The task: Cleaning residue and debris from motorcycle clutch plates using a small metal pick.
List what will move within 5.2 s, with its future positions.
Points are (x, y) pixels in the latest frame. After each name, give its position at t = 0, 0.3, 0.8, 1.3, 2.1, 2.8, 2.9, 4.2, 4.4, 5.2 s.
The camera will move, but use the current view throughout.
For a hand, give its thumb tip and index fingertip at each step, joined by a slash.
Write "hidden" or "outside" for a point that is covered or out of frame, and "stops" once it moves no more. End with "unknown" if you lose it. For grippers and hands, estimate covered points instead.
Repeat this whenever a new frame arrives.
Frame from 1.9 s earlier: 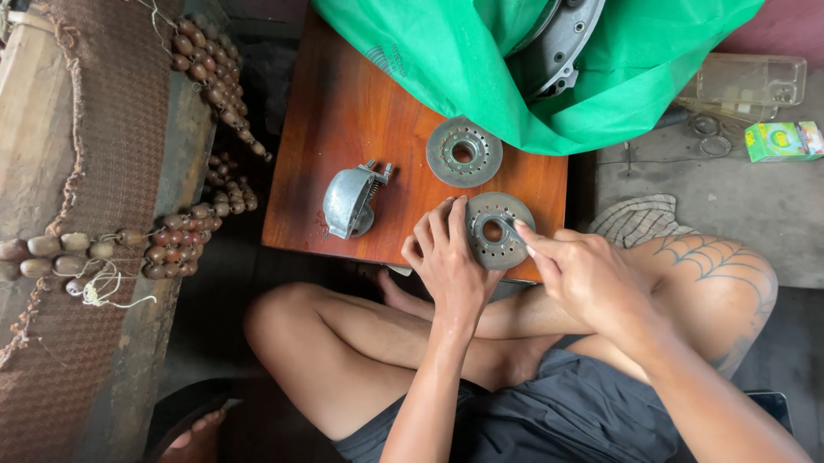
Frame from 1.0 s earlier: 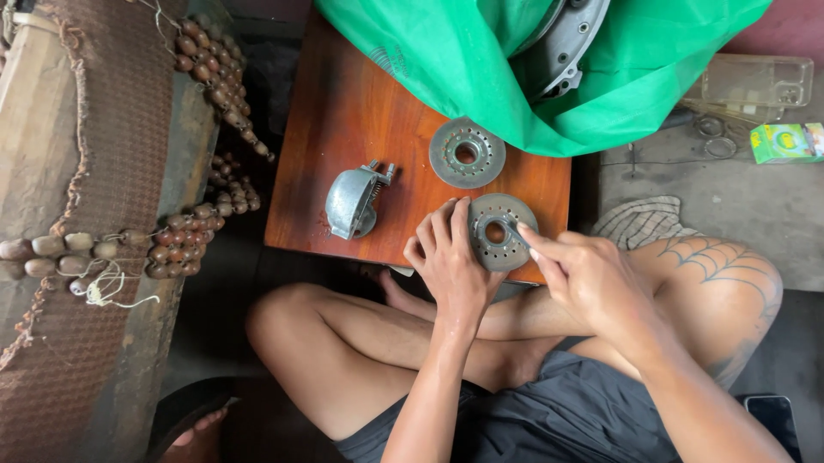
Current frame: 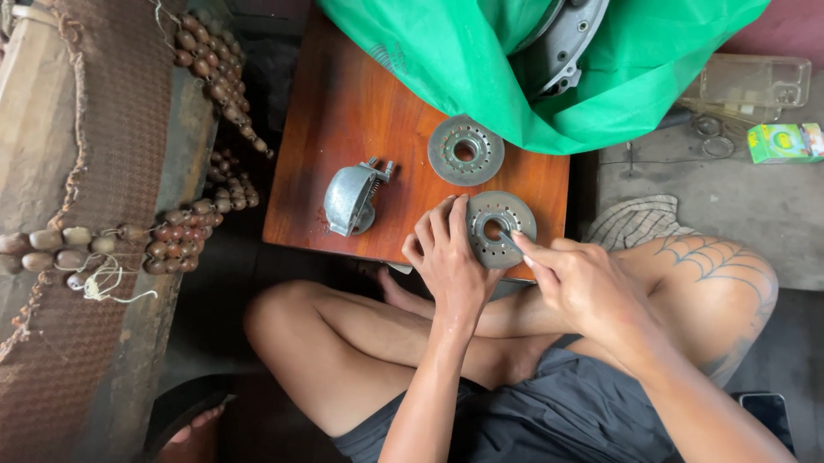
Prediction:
small dark-handled wire brush: (520, 250) (520, 248) (512, 242) (514, 244) (532, 248) (565, 250) (575, 242) (541, 226) (537, 239) (547, 309)
left hand: (518, 241)/(467, 196) (516, 244)/(466, 196) (517, 243)/(466, 197) (517, 243)/(468, 198) (516, 252)/(468, 197) (491, 243)/(456, 197) (491, 242)/(456, 196) (502, 246)/(460, 199) stops
right hand: (539, 269)/(517, 257) (540, 269)/(516, 251) (531, 260)/(508, 247) (533, 260)/(510, 247) (543, 267)/(523, 241) (531, 260)/(587, 219) (546, 250)/(598, 214) (553, 234)/(537, 223) (554, 245)/(534, 244) (563, 294)/(546, 323)

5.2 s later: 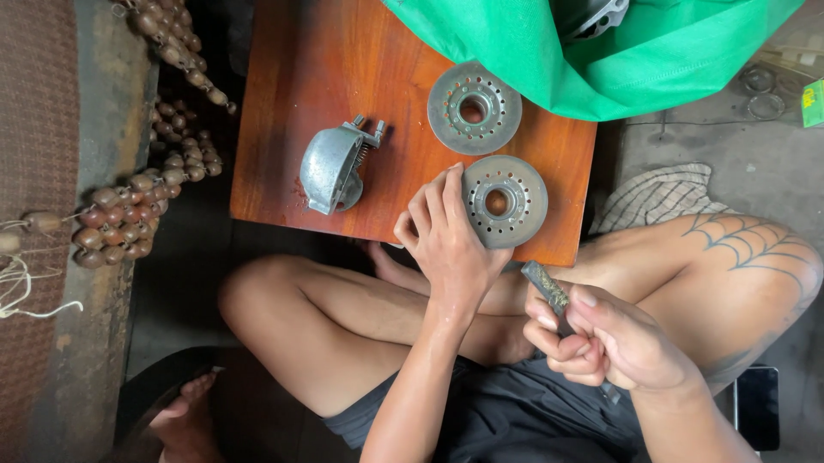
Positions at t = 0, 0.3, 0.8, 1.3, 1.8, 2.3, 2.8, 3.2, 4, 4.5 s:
small dark-handled wire brush: (560, 310) (585, 225) (532, 213) (541, 235) (546, 229) (536, 216) (546, 233) (549, 226) (536, 218) (544, 232)
round perforated metal clutch plate: (500, 202) (500, 199) (501, 199) (500, 198) (507, 201) (507, 194) (511, 198) (516, 197) (509, 197) (505, 195)
left hand: (505, 222)/(457, 166) (504, 227)/(457, 162) (510, 231)/(458, 163) (505, 216)/(462, 160) (517, 218)/(469, 161) (508, 223)/(468, 157) (516, 223)/(475, 158) (535, 220)/(477, 158) (521, 218)/(469, 159) (521, 222)/(466, 156)
right hand: (582, 296)/(557, 325) (588, 245)/(590, 210) (550, 228)/(535, 209) (553, 253)/(543, 253) (554, 246)/(541, 232) (544, 230)/(532, 226) (558, 250)/(544, 247) (565, 250)/(551, 233) (549, 232)/(536, 214) (555, 255)/(545, 247)

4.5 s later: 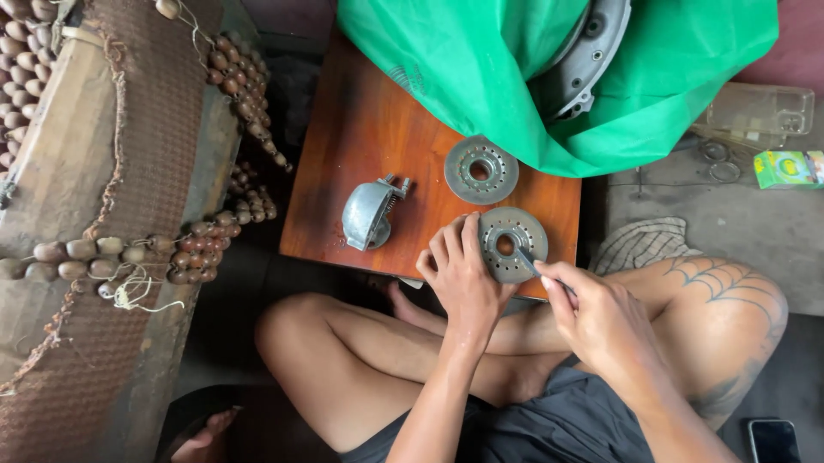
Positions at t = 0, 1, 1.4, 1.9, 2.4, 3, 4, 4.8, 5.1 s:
small dark-handled wire brush: (541, 273) (541, 270) (542, 268) (537, 266) (526, 256) (543, 277) (527, 276) stops
right hand: (551, 291)/(543, 286) (548, 288)/(545, 283) (549, 286)/(541, 274) (543, 278)/(536, 276) (537, 269)/(532, 268) (552, 293)/(545, 279) (530, 284)/(521, 283) stops

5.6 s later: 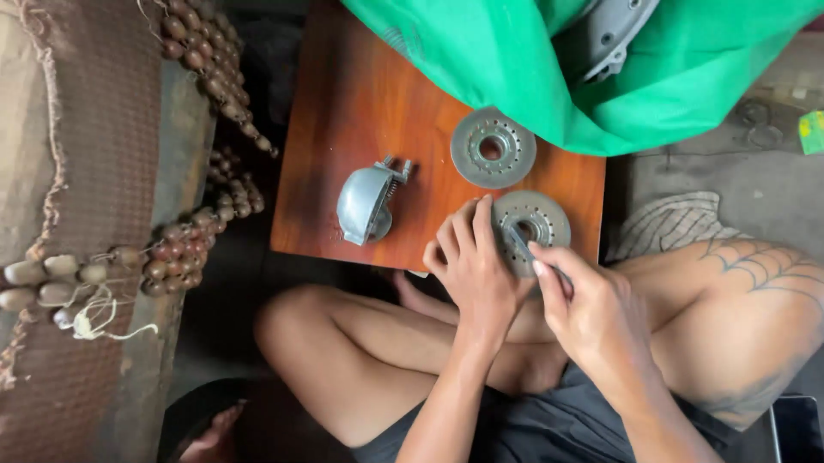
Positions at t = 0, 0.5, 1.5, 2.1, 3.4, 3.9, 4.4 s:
small dark-handled wire brush: (534, 257) (541, 275) (547, 254) (553, 262) (538, 267) (550, 255) (551, 251)
round perforated metal clutch plate: (528, 233) (520, 235) (527, 227) (521, 236) (511, 234) stops
left hand: (540, 249)/(486, 195) (544, 250)/(479, 201) (531, 272)/(488, 200) (543, 250)/(486, 219) (516, 246)/(474, 221) (521, 247)/(475, 220) (523, 246)/(474, 221)
right hand: (545, 273)/(537, 256) (550, 287)/(544, 274) (557, 267)/(542, 260) (568, 275)/(553, 277) (555, 285)/(537, 282) (563, 274)/(549, 267) (564, 271)/(549, 263)

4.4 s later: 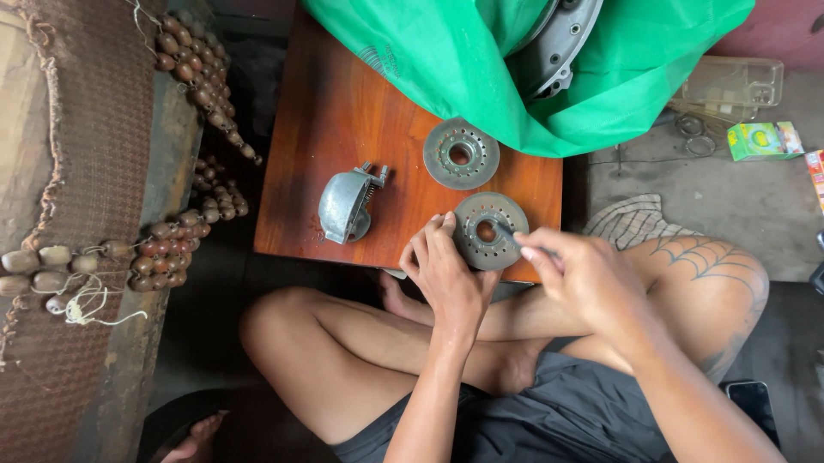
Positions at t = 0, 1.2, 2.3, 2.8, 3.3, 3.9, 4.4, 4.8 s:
small dark-handled wire brush: (524, 243) (519, 241) (533, 257) (534, 259) (526, 249) (527, 254) (532, 265) (536, 263)
round perforated metal clutch plate: (489, 230) (489, 231) (504, 238) stops
left hand: (500, 241)/(454, 217) (500, 244)/(452, 220) (511, 261)/(469, 208) (504, 261)/(469, 213) (528, 259)/(469, 215) (528, 248)/(472, 218) stops
right hand: (536, 261)/(523, 255) (529, 257)/(518, 254) (530, 274)/(523, 253) (531, 269)/(523, 257) (531, 260)/(526, 244) (535, 266)/(528, 253) (540, 279)/(536, 263) (541, 277)/(539, 261)

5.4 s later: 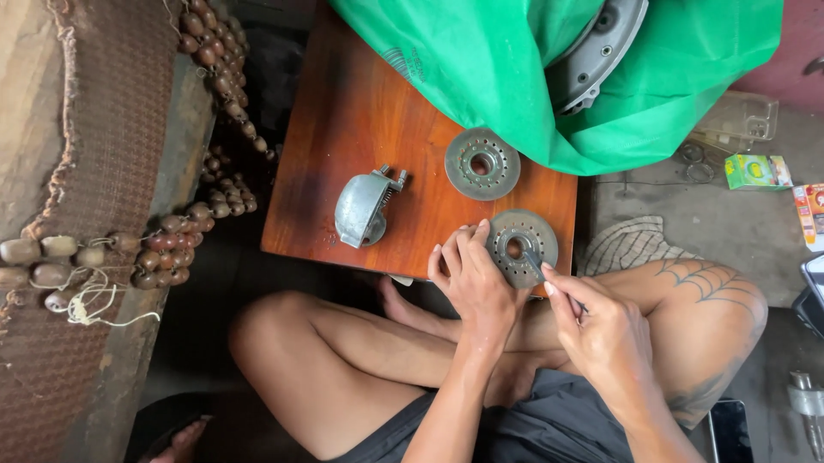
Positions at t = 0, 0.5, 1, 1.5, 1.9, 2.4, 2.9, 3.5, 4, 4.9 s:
small dark-handled wire brush: (547, 280) (541, 272) (545, 271) (551, 281) (537, 274) (545, 286) (522, 261) (544, 280) (528, 265) (539, 274)
left hand: (536, 260)/(483, 222) (536, 256)/(483, 223) (534, 258)/(484, 221) (533, 259)/(484, 218) (532, 264)/(480, 222) (536, 265)/(480, 220) (528, 256)/(471, 219) (528, 270)/(477, 222) (519, 251)/(479, 221) (523, 256)/(473, 213)
right hand: (556, 293)/(549, 275) (548, 285)/(543, 270) (547, 284)/(545, 267) (553, 295)/(548, 278) (545, 288)/(537, 272) (556, 299)/(550, 284) (535, 274)/(526, 257) (552, 292)/(547, 279) (536, 275)/(525, 278) (548, 283)/(541, 272)

